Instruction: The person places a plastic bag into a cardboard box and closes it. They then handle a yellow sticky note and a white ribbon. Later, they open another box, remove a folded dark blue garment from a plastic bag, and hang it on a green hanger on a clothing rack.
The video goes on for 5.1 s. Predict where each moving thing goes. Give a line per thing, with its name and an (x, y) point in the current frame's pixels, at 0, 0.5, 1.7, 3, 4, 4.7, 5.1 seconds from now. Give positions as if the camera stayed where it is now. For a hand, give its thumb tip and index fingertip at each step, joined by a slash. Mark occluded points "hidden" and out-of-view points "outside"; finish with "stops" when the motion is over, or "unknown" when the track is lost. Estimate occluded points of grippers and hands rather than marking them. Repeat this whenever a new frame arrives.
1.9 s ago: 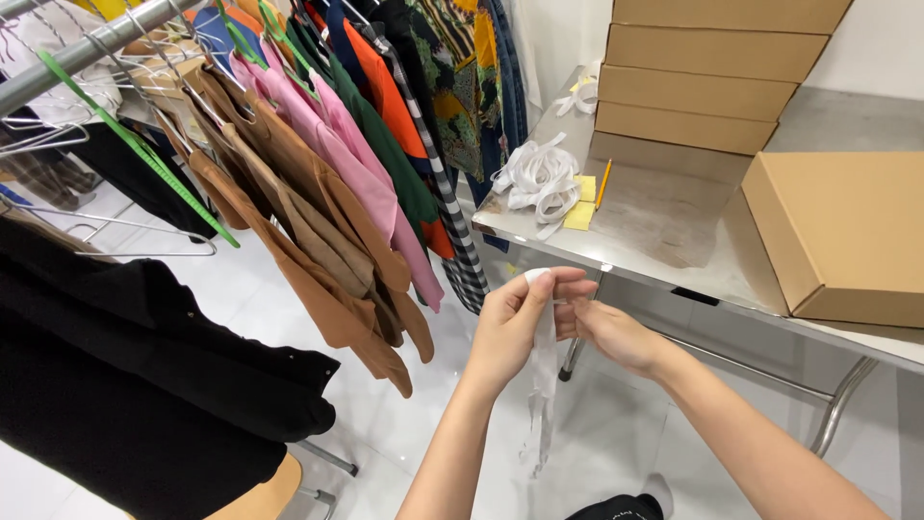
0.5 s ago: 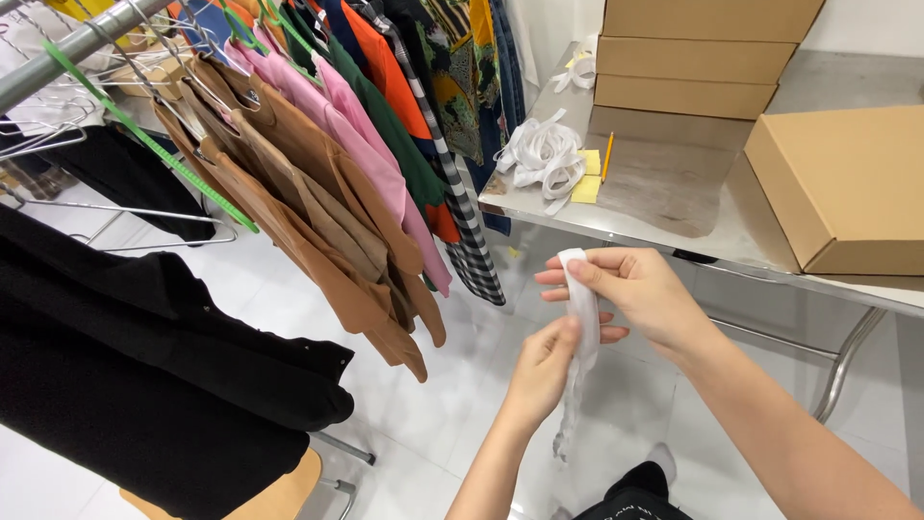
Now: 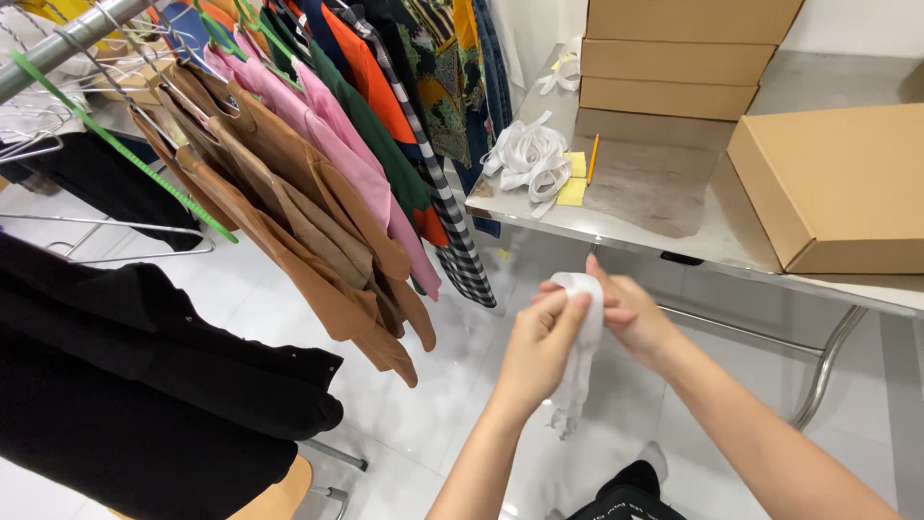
white ribbon: (580, 332) (572, 314) (576, 315) (603, 344) (573, 316) (542, 328) (554, 339)
left hand: (596, 285)/(611, 312) (572, 266)/(593, 260) (580, 260)/(608, 251) (547, 294)/(589, 308) (606, 301)/(623, 309) (518, 268)/(539, 258) (496, 304)/(560, 310)
right hand: (588, 260)/(562, 288) (601, 288)/(568, 341) (577, 343)/(558, 325) (581, 308)/(557, 315) (596, 245)/(534, 280) (548, 312)/(528, 376) (541, 320)/(531, 347)

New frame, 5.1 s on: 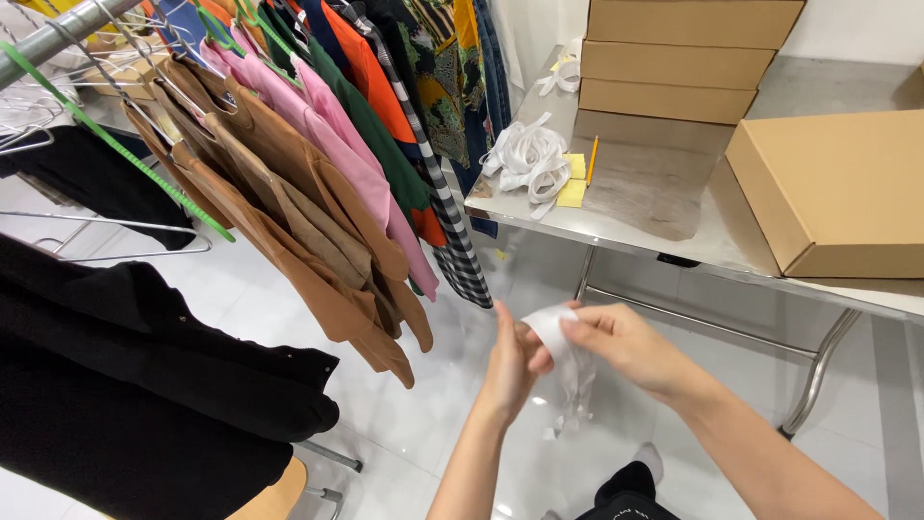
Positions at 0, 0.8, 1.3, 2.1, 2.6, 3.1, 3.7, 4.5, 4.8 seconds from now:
white ribbon: (560, 344) (568, 346) (566, 352) (549, 335) (548, 322) (545, 333) (542, 323) (554, 338) (555, 281)
left hand: (499, 307)/(563, 313) (581, 280)/(602, 292) (523, 290)/(567, 287) (559, 308)/(578, 281) (557, 333)/(575, 268) (559, 318)/(576, 274) (552, 297)/(562, 262) (576, 379)/(563, 368) (556, 319)/(558, 310)
right hand: (547, 324)/(537, 352) (609, 289)/(548, 350) (583, 328)/(557, 388) (550, 354)/(539, 378) (544, 358)/(534, 366) (575, 318)/(534, 368) (527, 371)/(527, 377) (544, 324)/(545, 340) (557, 271)/(566, 285)

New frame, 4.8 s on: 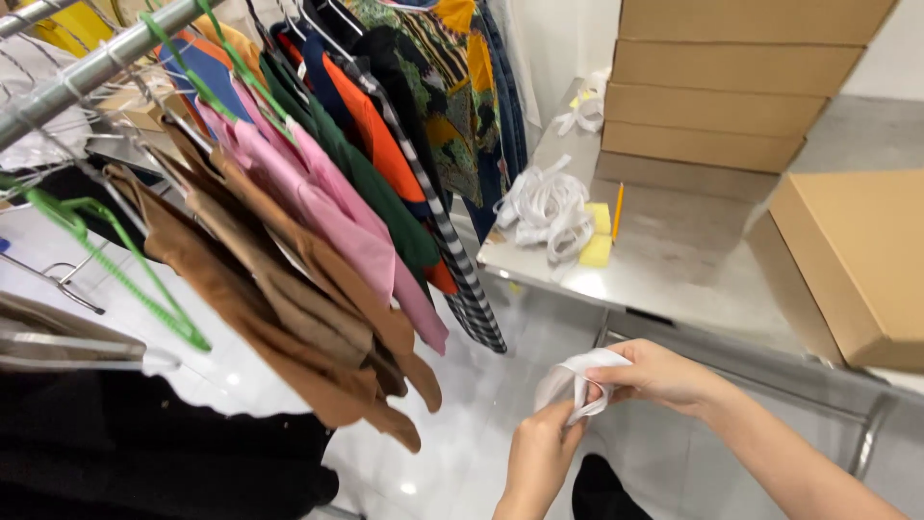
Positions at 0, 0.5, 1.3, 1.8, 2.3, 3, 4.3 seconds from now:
white ribbon: (580, 380) (565, 233) (557, 224) stops
brown cardboard box with hinged lid: (863, 266) (863, 266) (863, 266) (863, 266) (863, 266) outside outside
left hand: (582, 424)/(584, 412) (560, 265)/(565, 241) (588, 278)/(592, 270) (773, 382)/(784, 384) (876, 397)/(888, 399) (892, 324)/(882, 297) (802, 295)/(816, 275)
right hand: (585, 376)/(595, 394) (573, 219)/(568, 221) (635, 217)/(629, 217) (901, 395)/(885, 384) outside outside outside

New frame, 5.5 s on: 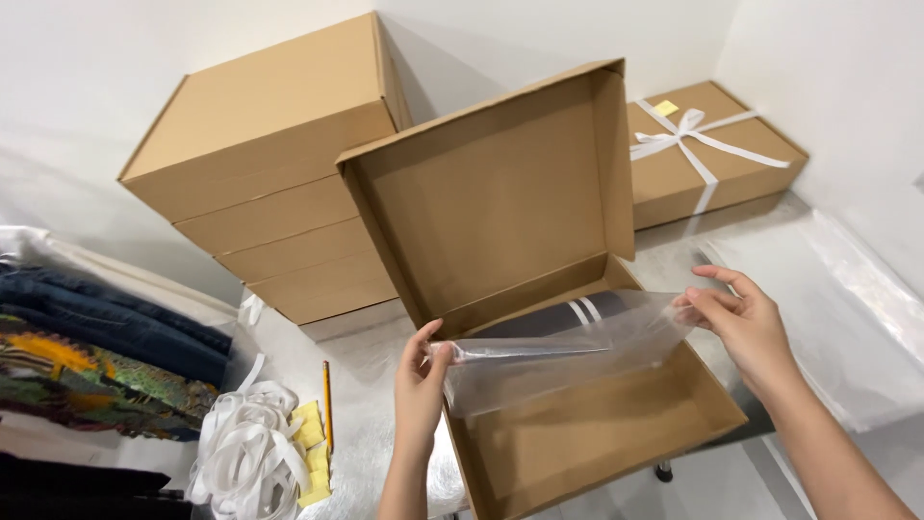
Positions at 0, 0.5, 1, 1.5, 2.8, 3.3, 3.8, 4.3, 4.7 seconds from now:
clear plastic zip bag: (556, 354) (586, 478) (605, 512) outside (617, 519) outside outside outside outside
left hand: (445, 345)/(441, 323) (469, 486)/(461, 449) outside outside outside outside outside outside outside
right hand: (692, 292)/(691, 275) (763, 478)/(749, 437) outside outside outside outside outside outside outside

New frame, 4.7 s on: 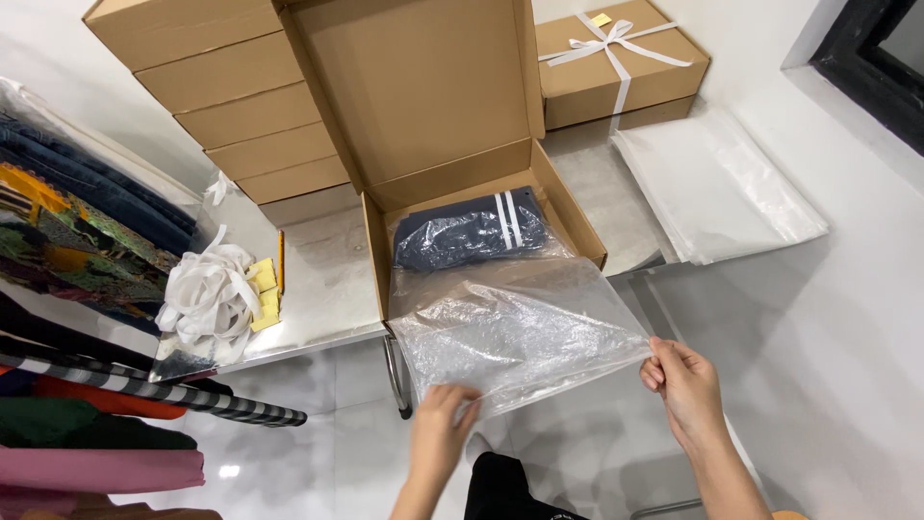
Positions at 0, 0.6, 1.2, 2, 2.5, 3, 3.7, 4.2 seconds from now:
clear plastic zip bag: (505, 303) (503, 289) (513, 289) (528, 293) (549, 313) (541, 296) (552, 171) (541, 166)
dark blue garment with white stripes: (471, 228) (471, 228) (471, 228) (471, 228) (480, 243) (472, 228) (450, 156) (442, 149)
left hand: (482, 406)/(478, 399) (391, 342)/(379, 341) (401, 322)/(416, 268) (358, 333)/(383, 311) (361, 233)/(379, 229) (367, 210)/(383, 209) (403, 125)/(412, 120) (401, 122)/(406, 140)
right hand: (653, 339)/(667, 372) (599, 330)/(603, 326) (532, 346)/(521, 323) (483, 249)/(473, 227) (507, 246)/(510, 248) (478, 197)/(507, 231) (459, 147)/(468, 112) (446, 123)/(452, 102)

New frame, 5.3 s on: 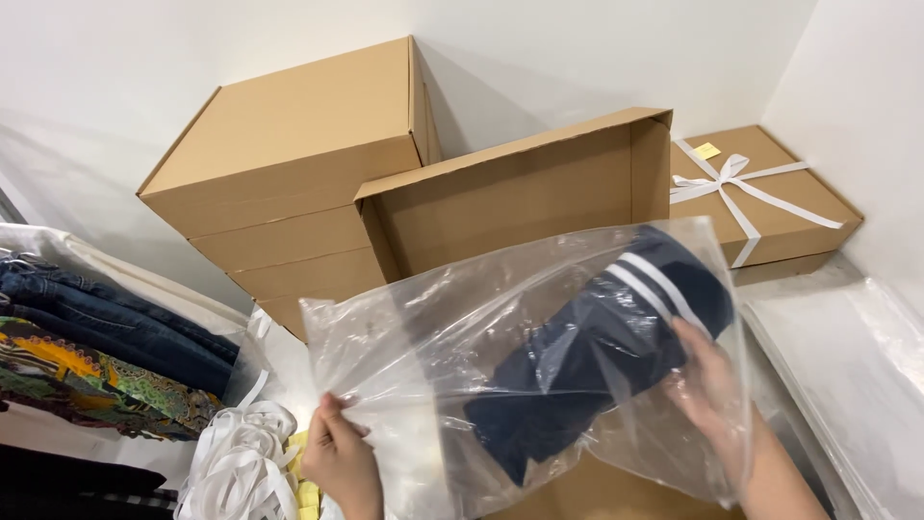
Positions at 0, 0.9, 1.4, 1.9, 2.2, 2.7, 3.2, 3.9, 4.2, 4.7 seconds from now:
clear plastic zip bag: (527, 361) (509, 386) (523, 444) stops
dark blue garment with white stripes: (606, 354) (764, 320) (881, 440) outside outside outside outside outside outside outside
left hand: (323, 399)/(355, 403) (353, 416)/(331, 398) (398, 454)/(380, 426) outside outside outside outside outside outside outside
right hand: (672, 321)/(662, 315) (763, 317)/(841, 288) (872, 445)/outside outside outside outside outside outside outside outside

